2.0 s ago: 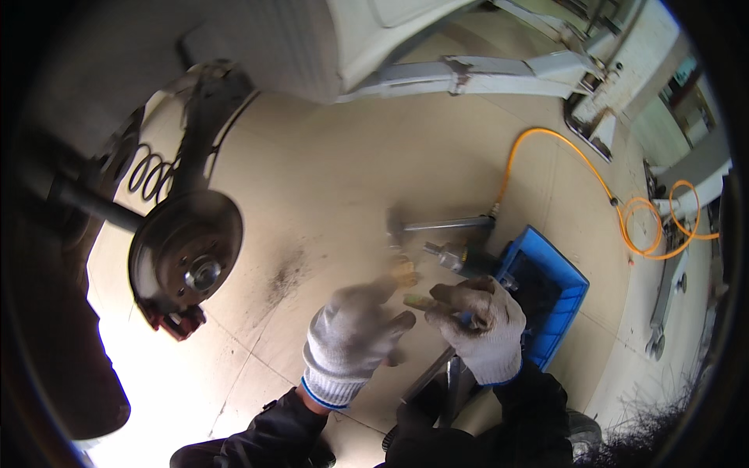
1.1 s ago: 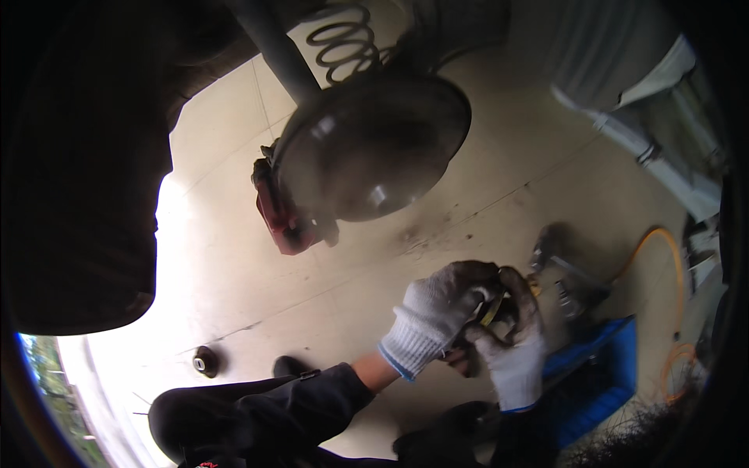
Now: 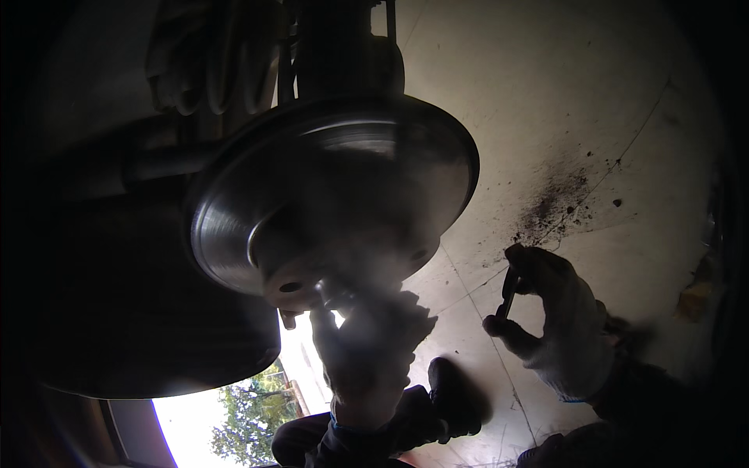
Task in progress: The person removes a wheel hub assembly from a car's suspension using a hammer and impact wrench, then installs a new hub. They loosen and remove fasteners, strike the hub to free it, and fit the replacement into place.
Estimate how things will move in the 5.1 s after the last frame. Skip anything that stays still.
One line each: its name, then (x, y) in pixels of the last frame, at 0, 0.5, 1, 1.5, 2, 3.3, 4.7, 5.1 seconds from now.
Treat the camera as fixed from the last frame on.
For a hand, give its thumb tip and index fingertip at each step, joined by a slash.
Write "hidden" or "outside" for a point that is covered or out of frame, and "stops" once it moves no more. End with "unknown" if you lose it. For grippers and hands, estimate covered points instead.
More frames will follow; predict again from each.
round metal hub dust cap: (508, 292) (502, 294) (500, 303) (455, 358) (463, 295) (421, 271) (473, 220) (616, 211)
left hand: (308, 304)/(383, 271) (288, 310)/(382, 267) (316, 306)/(374, 257) (442, 288)/(439, 244) (423, 313)/(458, 283) (420, 301)/(427, 278) (496, 334)/(502, 321) (382, 370)/(373, 359)
right hand: (495, 323)/(512, 260) (484, 321)/(511, 256) (479, 339)/(507, 272) (445, 370)/(466, 330) (437, 306)/(498, 265) (420, 290)/(435, 244) (427, 239)/(511, 194) (575, 243)/(624, 201)

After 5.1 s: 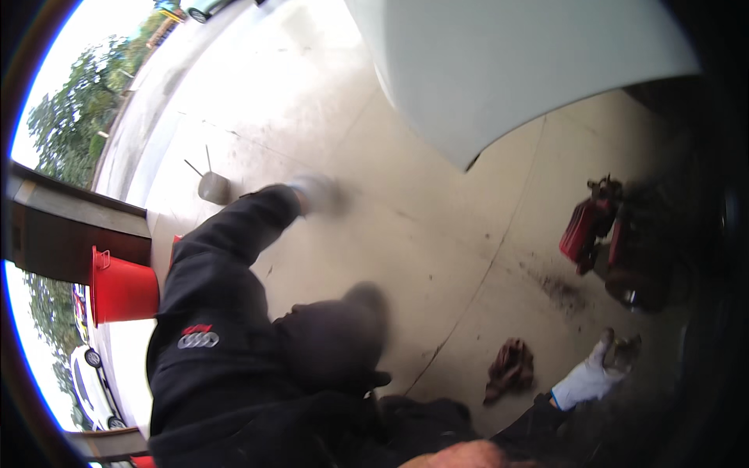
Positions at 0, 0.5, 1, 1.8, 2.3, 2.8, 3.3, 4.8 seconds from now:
round metal hub dust cap: (621, 351) (523, 320) (417, 259) (436, 263) (441, 264) (441, 258) (502, 289) (620, 310)
flanged wheel hub bearing: (331, 197) (331, 196) (376, 246) (389, 261) (377, 281) (386, 254) (351, 226) (345, 224)
left hand: (333, 216)/(329, 193) (335, 198)/(322, 185) (363, 257)/(377, 229) (381, 290)/(410, 249) (373, 279)/(398, 258) (378, 247)/(393, 239) (361, 231)/(349, 211) (588, 315)/(589, 306)
right hand: (602, 339)/(622, 352) (502, 335)/(540, 300) (405, 277)/(429, 230) (419, 266)/(457, 243) (405, 284)/(469, 244) (406, 284)/(475, 228) (470, 301)/(536, 264) (620, 310)/(635, 311)

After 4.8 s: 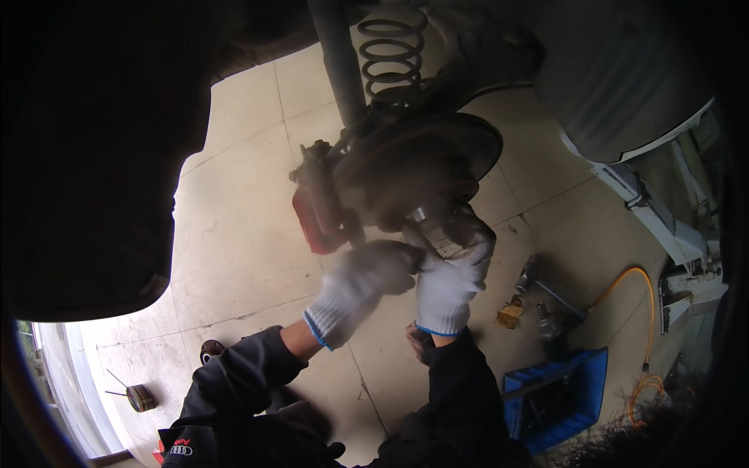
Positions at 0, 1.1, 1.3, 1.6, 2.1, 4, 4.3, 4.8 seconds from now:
round metal hub dust cap: (428, 229) (424, 222) (424, 216) (408, 209) hidden (441, 223) stops
steel sledge hammer: (538, 281) (538, 281) (538, 281) (538, 281) (510, 269) (491, 285) (499, 284) (492, 276)
left hand: (404, 267)/(406, 254) (407, 230)/(403, 225) (402, 223)/(388, 214) (388, 218)/(366, 215) (402, 234)/(379, 228) (418, 248)/(413, 243) stops
right hand: (425, 232)/(453, 209) (425, 277)/(456, 240) (492, 328)/(504, 309) (555, 338)/(566, 326) (511, 288)/(519, 281) (476, 276)/(476, 259) (482, 273)/(476, 255) (475, 270)/(478, 261)

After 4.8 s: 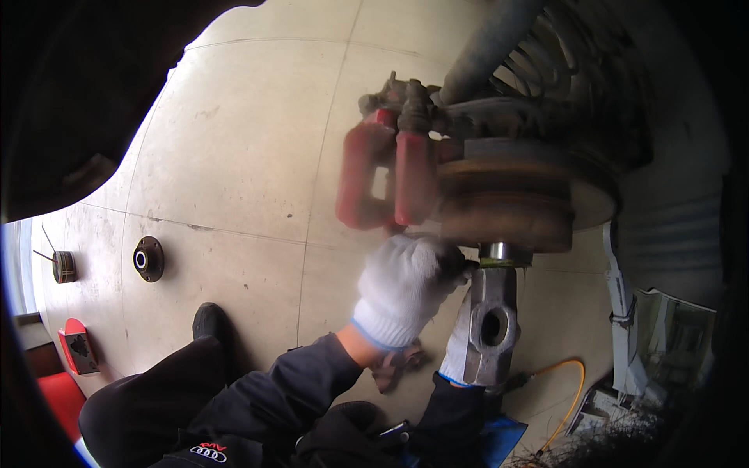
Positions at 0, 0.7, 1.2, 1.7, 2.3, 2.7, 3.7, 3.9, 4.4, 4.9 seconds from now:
steel sledge hammer: (491, 325) (489, 324) (485, 324) (483, 342) (479, 322) (485, 317) (486, 312) (489, 312) (470, 315) (493, 316)
left hand: (449, 270)/(449, 260) (449, 269)/(436, 254) (455, 278)/(445, 265) (435, 273)/(429, 258) (420, 273)/(416, 258) (416, 267)/(411, 256) (444, 262)/(448, 256) (441, 268)/(448, 258) (409, 286)/(416, 275) (446, 282)/(429, 275)
right hand: (476, 307)/(484, 302) (480, 304)/(485, 293) (468, 299)/(476, 288) (466, 305)/(475, 294) (485, 315)/(486, 295) (497, 309)/(483, 286) (466, 293)/(474, 292) (471, 296)/(479, 293) (452, 308)/(462, 304) (470, 300)/(477, 294)

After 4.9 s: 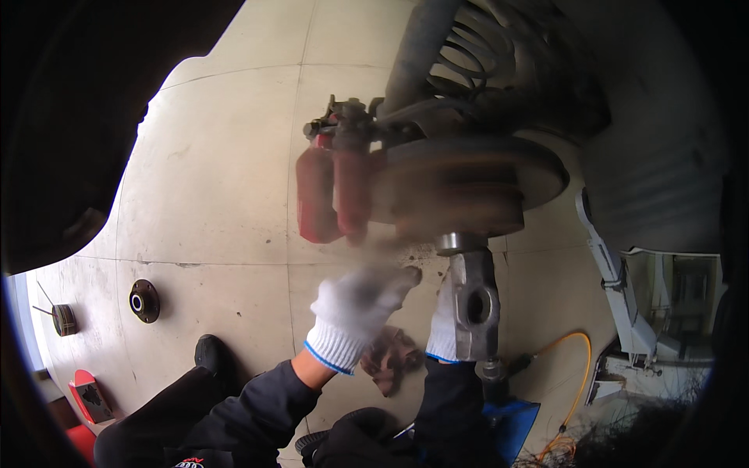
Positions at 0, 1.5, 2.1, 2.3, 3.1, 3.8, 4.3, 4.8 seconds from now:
steel sledge hammer: (475, 304) (462, 291) (458, 291) (461, 291) (430, 319) (431, 303) (409, 313) (403, 301)
left hand: (413, 278)/(398, 275) (412, 251)/(406, 238) (395, 266)/(393, 260) (379, 271)/(382, 265) (438, 221)/(505, 103) (431, 249)/(488, 92) (426, 239)/(498, 121) (406, 227)/(481, 99)
right hand: (450, 293)/(456, 286) (442, 277)/(456, 269) (439, 283)/(445, 284) (442, 284)/(444, 285) (413, 289)/(405, 295) (408, 292)/(416, 292) (378, 304)/(392, 282) (380, 298)/(397, 275)

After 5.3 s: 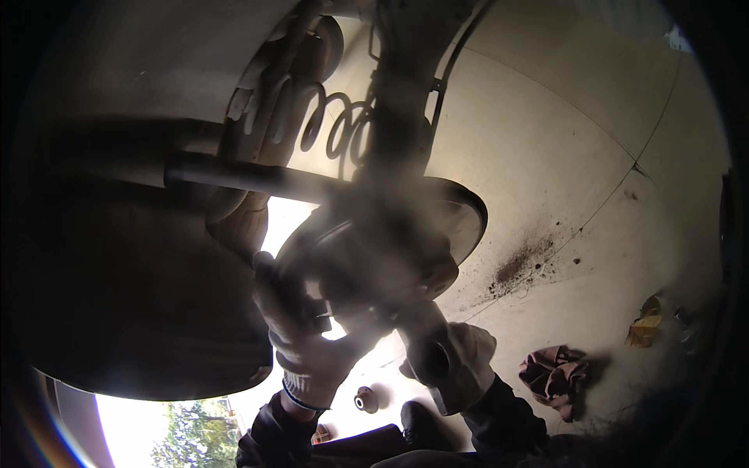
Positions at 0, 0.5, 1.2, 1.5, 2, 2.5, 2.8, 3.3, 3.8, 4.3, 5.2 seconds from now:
steel sledge hammer: (433, 356) (434, 364) (468, 343) (450, 348) (453, 343) (506, 339) (528, 334) (552, 319) (533, 326) (516, 343) (544, 305)
left hand: (397, 319)/(264, 257) (362, 308)/(271, 250) (404, 306)/(257, 257) (405, 311)/(256, 254) (360, 324)/(266, 247) (347, 317)/(275, 257) (373, 305)/(332, 253) (353, 311)/(302, 253) (367, 313)/(308, 250) (380, 298)/(323, 243) (337, 307)/(294, 255)
right hand: (410, 366)/(420, 358) (407, 357)/(421, 350) (431, 329)/(447, 342) (419, 343)/(442, 346) (409, 334)/(440, 324) (490, 308)/(488, 321) (499, 318)/(499, 315) (535, 316)/(532, 327) (516, 321)/(516, 321) (486, 323)/(498, 316) (526, 293)/(527, 300)

